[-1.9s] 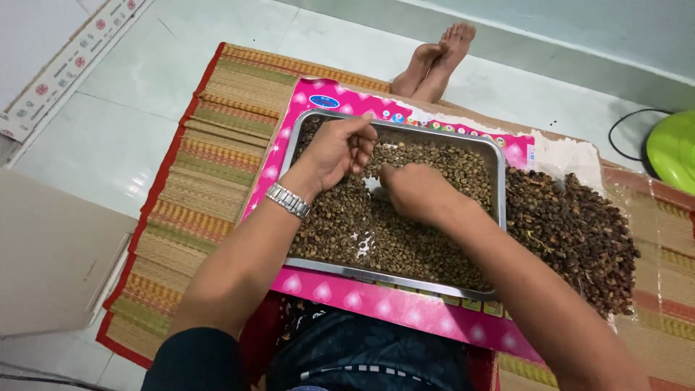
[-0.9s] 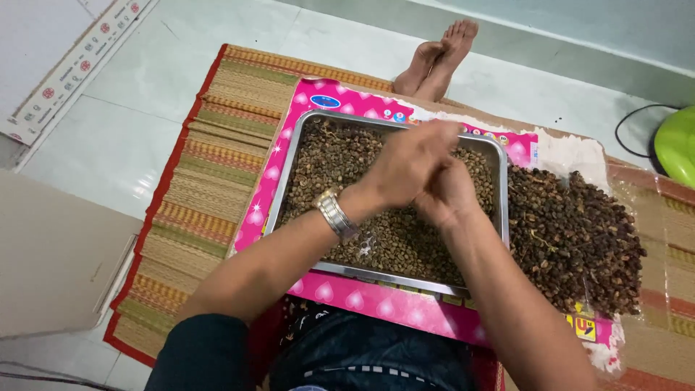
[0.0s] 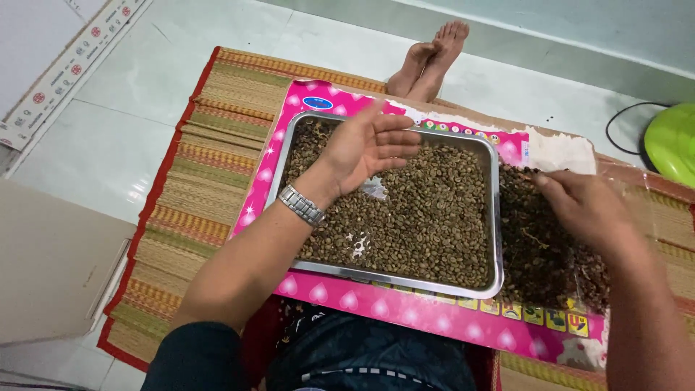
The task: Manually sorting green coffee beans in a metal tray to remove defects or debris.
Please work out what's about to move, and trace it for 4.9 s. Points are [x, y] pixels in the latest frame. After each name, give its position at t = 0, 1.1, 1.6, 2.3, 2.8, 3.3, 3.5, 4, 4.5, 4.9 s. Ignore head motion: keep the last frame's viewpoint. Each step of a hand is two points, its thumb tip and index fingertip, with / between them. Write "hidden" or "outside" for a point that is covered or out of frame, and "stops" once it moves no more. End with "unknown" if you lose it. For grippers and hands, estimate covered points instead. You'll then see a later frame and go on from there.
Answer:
left hand: [377, 102]/[412, 123] [377, 167]/[382, 168] [382, 165]/[384, 164] [360, 111]/[371, 120] [386, 172]/[388, 172] [389, 165]/[387, 167] [378, 168]/[373, 179] [373, 163]/[368, 170] [389, 127]/[383, 131] [382, 161]/[387, 163]
right hand: [543, 181]/[547, 184] [424, 187]/[422, 179] [437, 169]/[436, 164] [443, 170]/[442, 164] [440, 172]/[439, 168] [438, 171]/[440, 166] [441, 167]/[442, 164] stops

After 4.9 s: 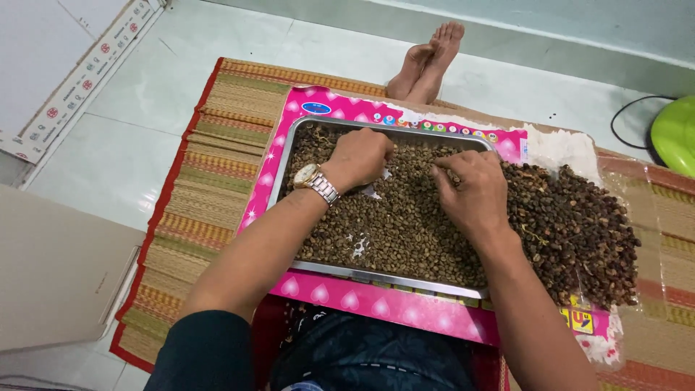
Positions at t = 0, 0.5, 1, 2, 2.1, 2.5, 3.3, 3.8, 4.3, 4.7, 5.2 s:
left hand: [380, 161]/[385, 163] [380, 124]/[376, 131] [395, 174]/[397, 176] [392, 174]/[391, 175] [395, 175]/[395, 176] [389, 174]/[384, 181] [390, 179]/[387, 181] [389, 176]/[378, 183] [377, 118]/[384, 128] [380, 176]/[382, 177] [395, 178]/[400, 178]

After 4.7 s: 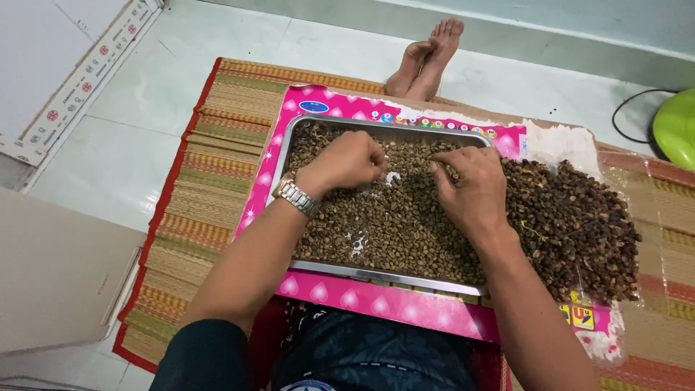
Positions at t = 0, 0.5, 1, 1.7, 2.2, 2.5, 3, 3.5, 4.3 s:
left hand: [378, 173]/[380, 174] [393, 175]/[399, 175] [395, 174]/[397, 172] [385, 174]/[386, 176] [390, 167]/[388, 170] [394, 138]/[385, 149] [390, 171]/[385, 177] [392, 167]/[389, 177] [383, 121]/[374, 141]
right hand: [436, 161]/[438, 158] [436, 160]/[437, 157] [437, 161]/[437, 157] [434, 162]/[435, 159] [437, 162]/[437, 158] [435, 163]/[435, 159] [432, 178]/[429, 172] [434, 179]/[427, 172] [442, 162]/[442, 153]

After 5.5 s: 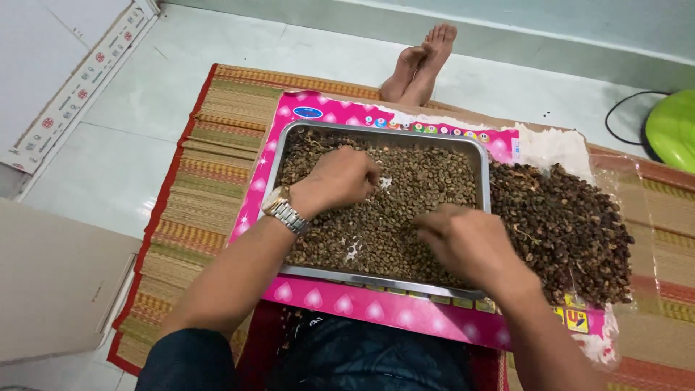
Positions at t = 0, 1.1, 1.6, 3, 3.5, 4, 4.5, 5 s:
dark coffee bean with husk: hidden hidden hidden hidden hidden [429, 169] [440, 191] [437, 193]
left hand: [366, 187]/[372, 186] [421, 147]/[427, 150] [427, 146]/[425, 146] [420, 157]/[424, 156] [418, 160]/[414, 156] [426, 167]/[421, 177] [437, 193]/[431, 200] [433, 191]/[427, 195]
right hand: [424, 231]/[419, 224] [413, 227]/[412, 220] [414, 229]/[412, 222] [411, 230]/[410, 223] [410, 233]/[410, 225] [428, 213]/[435, 196] [441, 202]/[445, 183] [445, 199]/[443, 189]

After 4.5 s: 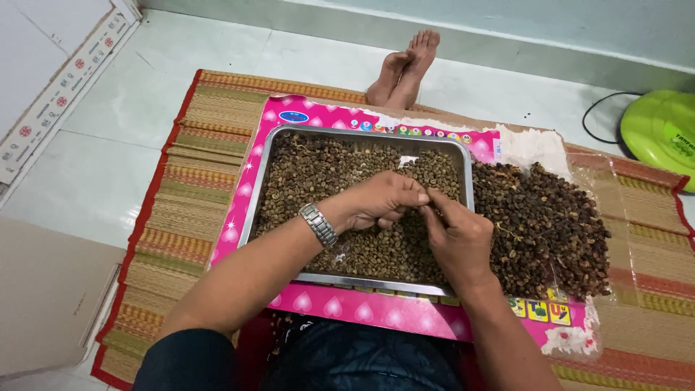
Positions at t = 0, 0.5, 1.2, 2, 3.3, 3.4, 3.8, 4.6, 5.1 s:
left hand: [424, 196]/[419, 203] [421, 194]/[415, 198] [416, 190]/[421, 185] [428, 176]/[429, 179] [354, 151]/[359, 144] [357, 176]/[367, 171] [357, 212]/[362, 209] [355, 196]/[361, 198] [359, 199]/[359, 201]
right hand: [429, 205]/[432, 187] [432, 202]/[430, 193] [479, 188]/[479, 190] [482, 186]/[479, 189] [404, 212]/[399, 206] [393, 212]/[393, 210] [405, 214]/[406, 214] [405, 200]/[403, 191] [404, 200]/[404, 190]

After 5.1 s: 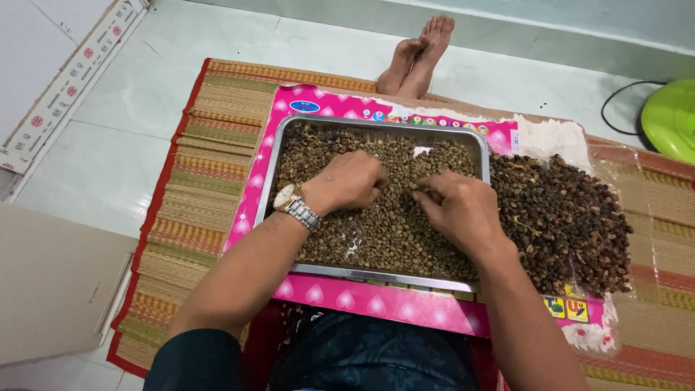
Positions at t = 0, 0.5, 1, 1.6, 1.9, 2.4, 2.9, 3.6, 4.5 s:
left hand: [373, 192]/[374, 194] [370, 127]/[379, 143] [369, 185]/[375, 184] [368, 181]/[368, 183] [375, 148]/[375, 153] [372, 177]/[372, 182] [366, 126]/[386, 154] [376, 164]/[382, 159] [374, 171]/[374, 175]

